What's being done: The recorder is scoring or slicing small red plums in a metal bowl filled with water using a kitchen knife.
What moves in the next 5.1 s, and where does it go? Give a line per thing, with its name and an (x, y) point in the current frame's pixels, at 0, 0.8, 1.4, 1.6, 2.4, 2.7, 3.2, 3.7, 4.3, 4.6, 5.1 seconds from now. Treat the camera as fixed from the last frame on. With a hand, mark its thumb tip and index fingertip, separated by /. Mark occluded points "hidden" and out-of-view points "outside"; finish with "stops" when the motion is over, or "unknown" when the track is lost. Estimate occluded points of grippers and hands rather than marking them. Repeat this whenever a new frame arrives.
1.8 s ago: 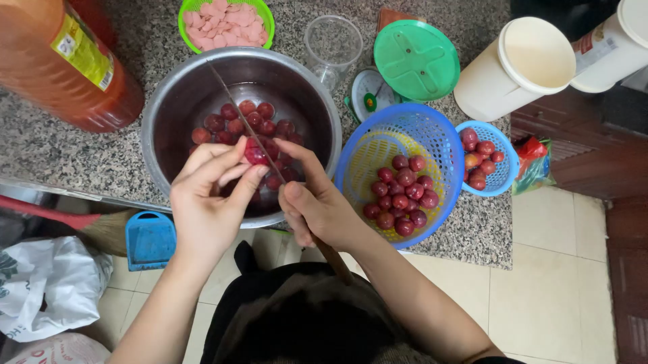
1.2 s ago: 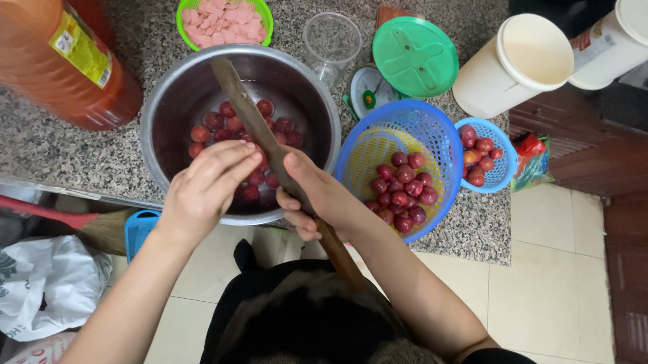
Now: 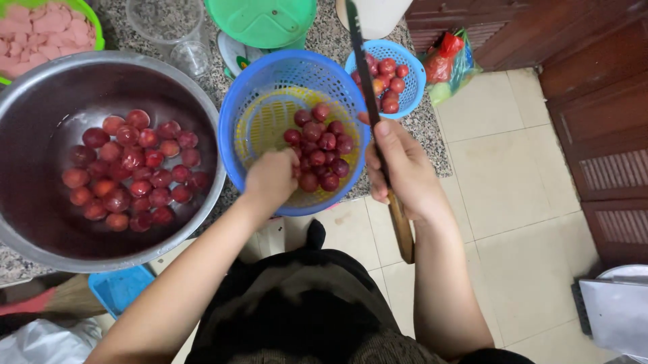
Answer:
long kitchen knife with wooden handle: (377, 131) (146, 211) (121, 204) (122, 199) (114, 207) (108, 204) (121, 208) (118, 215) (119, 210) stops
small red plum: (296, 167) (106, 178) (81, 194) (90, 185) (101, 188) (66, 203) (85, 183) (71, 186) (76, 193) (80, 185) (63, 199)
left hand: (291, 177)/(293, 166) (101, 194)/(91, 171) (97, 214)/(56, 190) (84, 212)/(48, 179) (93, 207)/(92, 190) (83, 213)/(32, 201) (62, 199)/(97, 189) (66, 207)/(60, 179) (91, 216)/(59, 187) (78, 211)/(52, 179) (79, 216)/(37, 194)
right hand: (384, 125)/(360, 123) (143, 225)/(128, 167) (118, 206)/(111, 169) (119, 207)/(117, 162) (114, 213)/(105, 174) (108, 204)/(96, 176) (120, 211)/(102, 175) (116, 227)/(97, 178) (122, 221)/(112, 175) (125, 215)/(118, 169) (119, 219)/(106, 173)

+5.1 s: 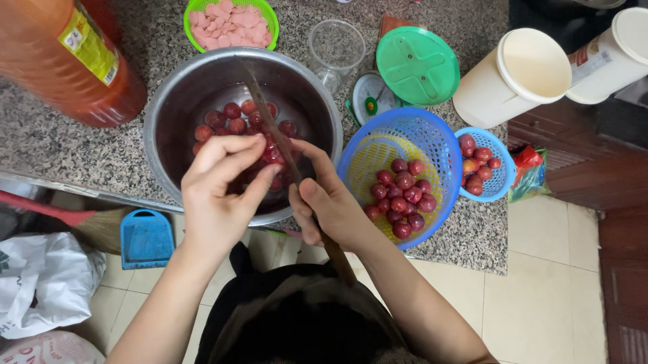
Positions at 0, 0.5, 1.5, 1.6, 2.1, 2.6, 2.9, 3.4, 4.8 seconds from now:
long kitchen knife with wooden handle: (297, 176) (285, 176) (304, 175) (301, 179) (298, 180) (295, 176) (284, 176) (295, 173) (504, 220)
left hand: (273, 168)/(262, 140) (258, 162)/(261, 149) (265, 160)/(260, 128) (259, 154)/(263, 128) (257, 157)/(253, 132) (272, 170)/(265, 138) (258, 157)/(260, 138) (269, 163)/(267, 144) (370, 181)/(374, 183)
right hand: (305, 184)/(291, 145) (293, 191)/(283, 145) (310, 180)/(291, 146) (307, 179)/(290, 145) (305, 189)/(288, 144) (300, 178)/(293, 147) (290, 184)/(289, 147) (310, 169)/(286, 147) (536, 211)/(491, 210)

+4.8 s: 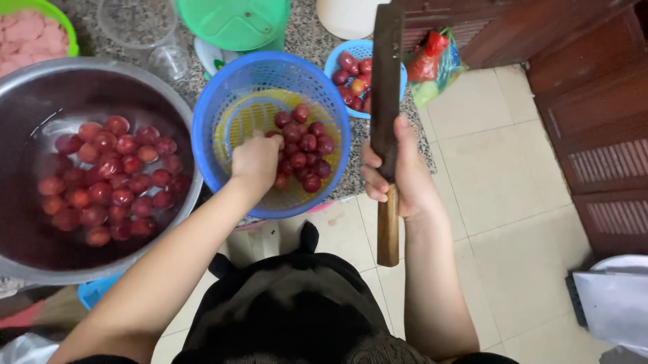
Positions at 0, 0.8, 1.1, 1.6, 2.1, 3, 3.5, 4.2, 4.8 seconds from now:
long kitchen knife with wooden handle: (386, 136) (382, 131) (381, 136) (381, 135) (386, 131) (516, 154) (514, 154) (448, 118) (386, 133)
small red plum: hidden hidden hidden (272, 128) (278, 111) (391, 78) stops
left hand: (272, 149)/(278, 148) (293, 154)/(278, 135) (288, 153)/(283, 140) (275, 147)/(266, 125) (274, 117)/(289, 104) (378, 60)/(365, 69) (378, 42)/(366, 51) (326, 182)/(304, 143) (246, 90)/(271, 93)
right hand: (407, 114)/(372, 130) (402, 113)/(354, 111) (401, 112)/(352, 115) (401, 109)/(350, 114) (406, 100)/(356, 110) (552, 127)/(493, 129) (548, 127)/(489, 130) (473, 86)/(420, 101) (399, 109)/(359, 108)

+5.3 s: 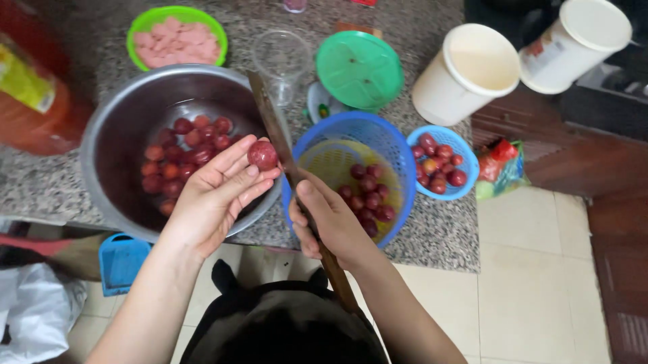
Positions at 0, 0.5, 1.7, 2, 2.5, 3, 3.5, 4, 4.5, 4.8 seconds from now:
long kitchen knife with wooden handle: (298, 188) (213, 200) (198, 211) (201, 198) (190, 199) (193, 199) (208, 193) (198, 205) (199, 211) (199, 205)
small red plum: (263, 155) (182, 172) (171, 181) (183, 172) (168, 176) (166, 177) (163, 165) (177, 171) stops
left hand: (248, 169)/(256, 138) (158, 180)/(176, 159) (179, 198)/(163, 170) (165, 191)/(150, 162) (169, 196)/(152, 174) (167, 196)/(152, 175) (150, 179)/(144, 153) (158, 180)/(175, 167) (158, 184)/(174, 173) (166, 186)/(170, 168)
right hand: (303, 182)/(282, 167) (208, 200)/(202, 167) (192, 209)/(197, 168) (197, 201)/(205, 160) (188, 206)/(192, 161) (193, 208)/(197, 163) (213, 188)/(198, 161) (198, 214)/(195, 165) (197, 226)/(195, 172) (202, 216)/(199, 167)

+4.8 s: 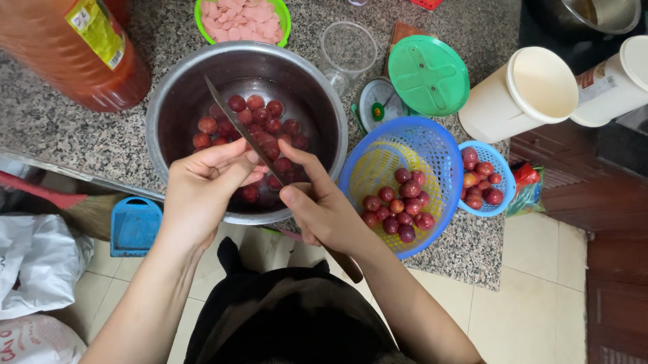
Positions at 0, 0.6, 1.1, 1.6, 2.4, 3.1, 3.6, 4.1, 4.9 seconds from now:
long kitchen knife with wooden handle: (281, 182) (283, 174) (286, 176) (293, 178) (299, 172) (300, 171) (307, 172) (299, 174) (295, 172)
left hand: (248, 157)/(253, 140) (246, 156)/(244, 130) (262, 162)/(252, 138) (259, 168)/(260, 153) (260, 158)/(253, 128) (251, 150)/(258, 143) (252, 153)/(253, 139) (264, 162)/(255, 123) (272, 166)/(264, 133)
right hand: (286, 193)/(284, 144) (288, 185)/(290, 137) (295, 190)/(286, 140) (298, 172)/(282, 142) (308, 177)/(289, 142) (320, 171)/(284, 142) (333, 164)/(319, 214) (315, 186)/(292, 139) (307, 177)/(293, 144)

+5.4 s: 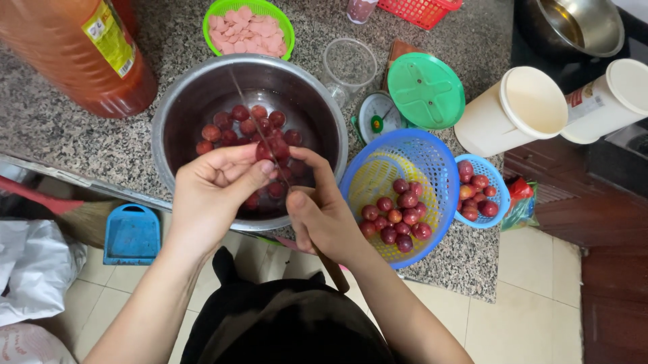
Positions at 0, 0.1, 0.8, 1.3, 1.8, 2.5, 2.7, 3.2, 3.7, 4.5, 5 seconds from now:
long kitchen knife with wooden handle: (288, 182) (290, 179) (290, 182) (320, 202) (504, 225) (422, 210) (373, 196) (305, 198) (300, 189) (303, 183) (305, 186)
small red plum: hidden hidden hidden hidden hidden (392, 173) (347, 163) (283, 155) stops
left hand: (263, 168)/(265, 148) (267, 171)/(260, 144) (266, 170)/(258, 141) (256, 171)/(270, 153) (406, 211)/(419, 205) (381, 173)/(392, 167) (339, 163)/(349, 155) (275, 163)/(276, 149) (279, 172)/(276, 149) stops
right hand: (295, 195)/(294, 153) (298, 190)/(294, 149) (298, 194)/(289, 147) (327, 178)/(320, 218) (538, 219)/(484, 206) (440, 205)/(415, 180) (379, 196)/(366, 163) (306, 200)/(303, 157) (303, 193)/(301, 155) (313, 189)/(305, 150) (312, 187)/(301, 152)

